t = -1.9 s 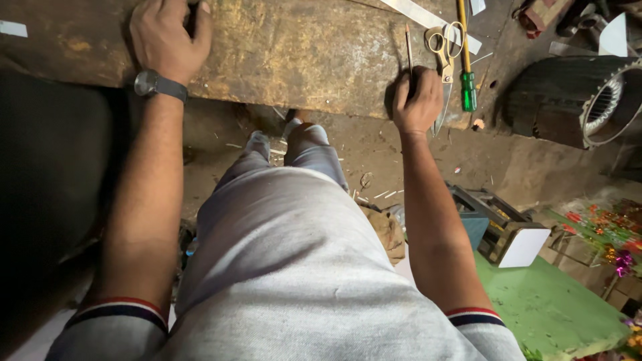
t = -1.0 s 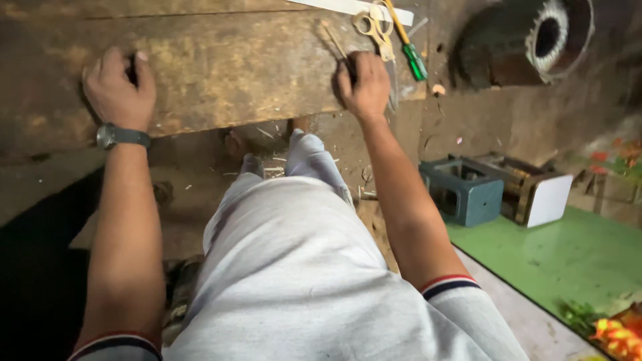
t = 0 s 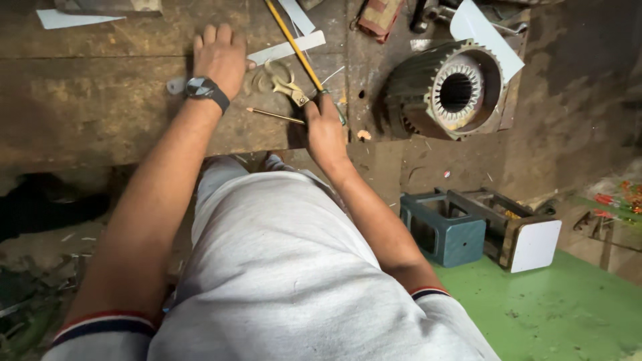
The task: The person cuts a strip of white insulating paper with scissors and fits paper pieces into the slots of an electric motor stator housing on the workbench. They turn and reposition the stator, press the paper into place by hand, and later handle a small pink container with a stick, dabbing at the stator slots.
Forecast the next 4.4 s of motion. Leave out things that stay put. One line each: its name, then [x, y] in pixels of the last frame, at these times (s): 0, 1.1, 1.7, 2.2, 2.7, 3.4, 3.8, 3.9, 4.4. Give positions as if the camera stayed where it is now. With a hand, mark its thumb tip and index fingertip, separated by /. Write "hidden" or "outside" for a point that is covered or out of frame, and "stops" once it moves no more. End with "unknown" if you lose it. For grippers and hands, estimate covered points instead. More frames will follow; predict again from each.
brass-handled scissors: [297, 94] [356, 57] [357, 59] [361, 59] [368, 60] [363, 63] [359, 54] [364, 51] [364, 56]
striped pencil: [276, 115] [337, 63] [329, 62] [357, 88] [362, 75] hidden hidden hidden [351, 50]
yellow screwdriver with green handle: [306, 65] [320, 72] [318, 57] [345, 85] [350, 89] [351, 102] [343, 73] [345, 71] [338, 72]
steel ruler: [253, 60] [325, 73] [340, 66] [349, 78] [351, 73] [345, 68] [352, 36] [355, 30] [347, 41]
beige finned stator housing: hidden hidden hidden hidden [287, 5] [199, 44] [144, 77] [143, 78] [155, 81]
dark finned motor housing: [108, 5] [108, 5] [108, 5] [108, 5] [108, 5] [108, 5] [108, 5] [108, 5] outside
left hand: [256, 59]/[246, 41] [309, 25]/[311, 21] unknown
right hand: [309, 118]/[310, 109] [296, 116]/[301, 88] [319, 103]/[328, 76] [336, 118]/[349, 104] [342, 101]/[358, 100] [328, 98]/[337, 89] [333, 68]/[341, 60] [331, 62]/[341, 55] outside

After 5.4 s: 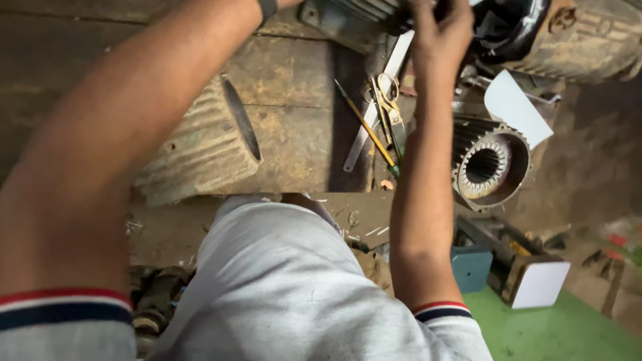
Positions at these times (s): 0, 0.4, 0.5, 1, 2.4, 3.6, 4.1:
brass-handled scissors: [393, 115] [393, 115] [393, 115] [393, 115] [391, 97] hidden [342, 162]
beige finned stator housing: [199, 142] [199, 142] [199, 142] [149, 143] [105, 208] stops
dark finned motor housing: [366, 14] [366, 29] stops
white insulating paper strip: hidden hidden hidden hidden [204, 211] [219, 169] [212, 142]
right hand: outside/[430, 3] [360, 55]/[390, 23] [273, 126]/[280, 85] [163, 177]/[156, 152] [384, 111]/[402, 93] [389, 103]/[406, 81] [338, 166]/[343, 157]

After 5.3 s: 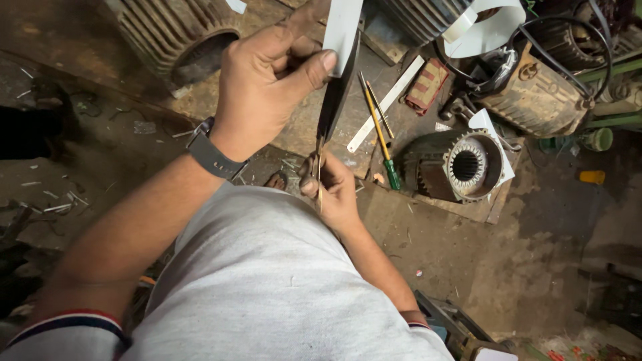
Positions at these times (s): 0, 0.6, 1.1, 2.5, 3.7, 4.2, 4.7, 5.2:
brass-handled scissors: [323, 138] [321, 145] [332, 144] [340, 145] [342, 122] [348, 129] [331, 119] [299, 117]
white insulating paper strip: [343, 30] [346, 40] [363, 67] [349, 102] [294, 147] [278, 124] [266, 106] [267, 111]
left hand: [331, 61]/[321, 3] [336, 71]/[332, 25] [344, 98]/[349, 44] [368, 67]/[362, 58] [300, 131]/[295, 124] [288, 116]/[285, 113] [277, 138]/[281, 126] [276, 135]/[287, 122]
right hand: [302, 185]/[306, 170] [298, 183]/[310, 181] [308, 176]/[313, 176] [317, 170]/[316, 168] [305, 137]/[310, 131] [336, 148]/[336, 134] [327, 124]/[332, 111] [302, 123]/[303, 108]

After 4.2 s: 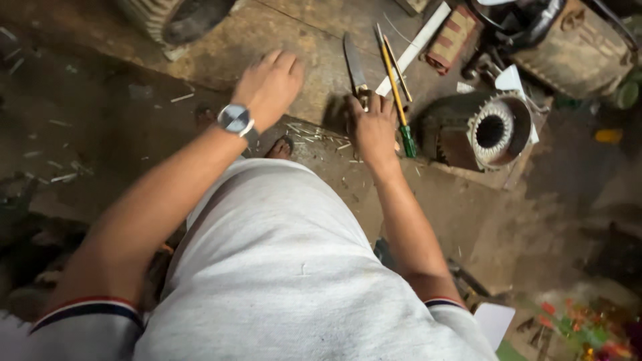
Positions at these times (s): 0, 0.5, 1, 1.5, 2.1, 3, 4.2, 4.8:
brass-handled scissors: [362, 92] [344, 81] [308, 80] [336, 65] [341, 77] stops
beige finned stator housing: [179, 14] [179, 14] [179, 14] [179, 14] [179, 14] [179, 14] [166, 20] [235, 28]
white insulating paper strip: [285, 88] [270, 67] [271, 72] [250, 71] [216, 68] hidden hidden hidden
left hand: [297, 80]/[293, 76] [284, 104]/[288, 90] [283, 101]/[294, 85] [290, 80]/[297, 72] [201, 69]/[201, 58] [77, 68]/[81, 56] unknown
right hand: [349, 114]/[349, 99] [339, 87]/[345, 72] [311, 86]/[312, 69] [325, 69]/[337, 45] [222, 84]/[228, 61] [211, 38]/[232, 36] [216, 45]/[224, 30] [312, 81]/[308, 75]

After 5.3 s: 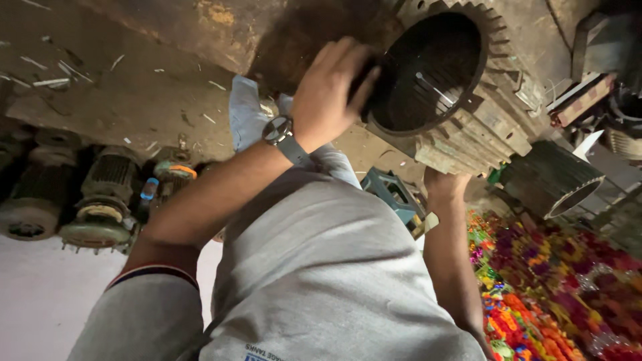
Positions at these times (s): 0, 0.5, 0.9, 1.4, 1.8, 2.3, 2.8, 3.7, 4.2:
brass-handled scissors: [492, 129] [492, 129] [492, 129] [492, 129] [493, 117] [484, 142] [435, 142] [480, 116] [480, 123]
beige finned stator housing: [456, 88] [462, 86] [458, 83] [418, 94] [411, 86] [488, 178] [488, 178] [488, 178] [442, 93]
left hand: [375, 72]/[372, 52] [386, 96]/[412, 66] [391, 84]/[399, 55] [369, 22]/[376, 20] [302, 14]/[320, 8] [357, 155]/[348, 135] [400, 158]/[427, 150] [319, 55]/[313, 33] outside
right hand: [476, 142]/[463, 124] [470, 144]/[463, 129] [477, 141]/[469, 122] [435, 121]/[432, 109] [480, 116]/[509, 106] [477, 158]/[486, 145] [434, 161]/[422, 166] [475, 136]/[481, 123] [428, 78]/[443, 60]

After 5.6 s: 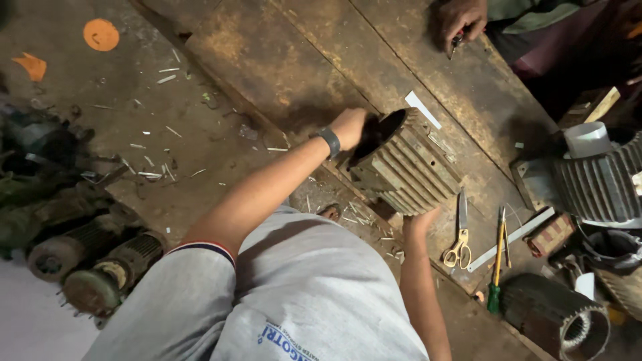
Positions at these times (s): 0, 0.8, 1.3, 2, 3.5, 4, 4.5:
brass-handled scissors: [462, 237] [460, 236] [461, 237] [493, 293] hidden [474, 235] [474, 235]
white insulating paper strip: hidden [348, 110] [476, 232] [552, 267] [462, 274] [454, 250] [441, 243]
left hand: [378, 124]/[373, 123] [347, 111]/[346, 107] [482, 240]/[486, 219] [569, 280]/[564, 260] [462, 277]/[474, 280] [450, 257]/[453, 245] [437, 241]/[444, 235]
right hand: [436, 186]/[429, 175] [447, 255]/[456, 250] [454, 256]/[449, 254] [471, 330]/[459, 304] [486, 269]/[479, 253] [465, 255]/[470, 251] [443, 253]/[453, 253]

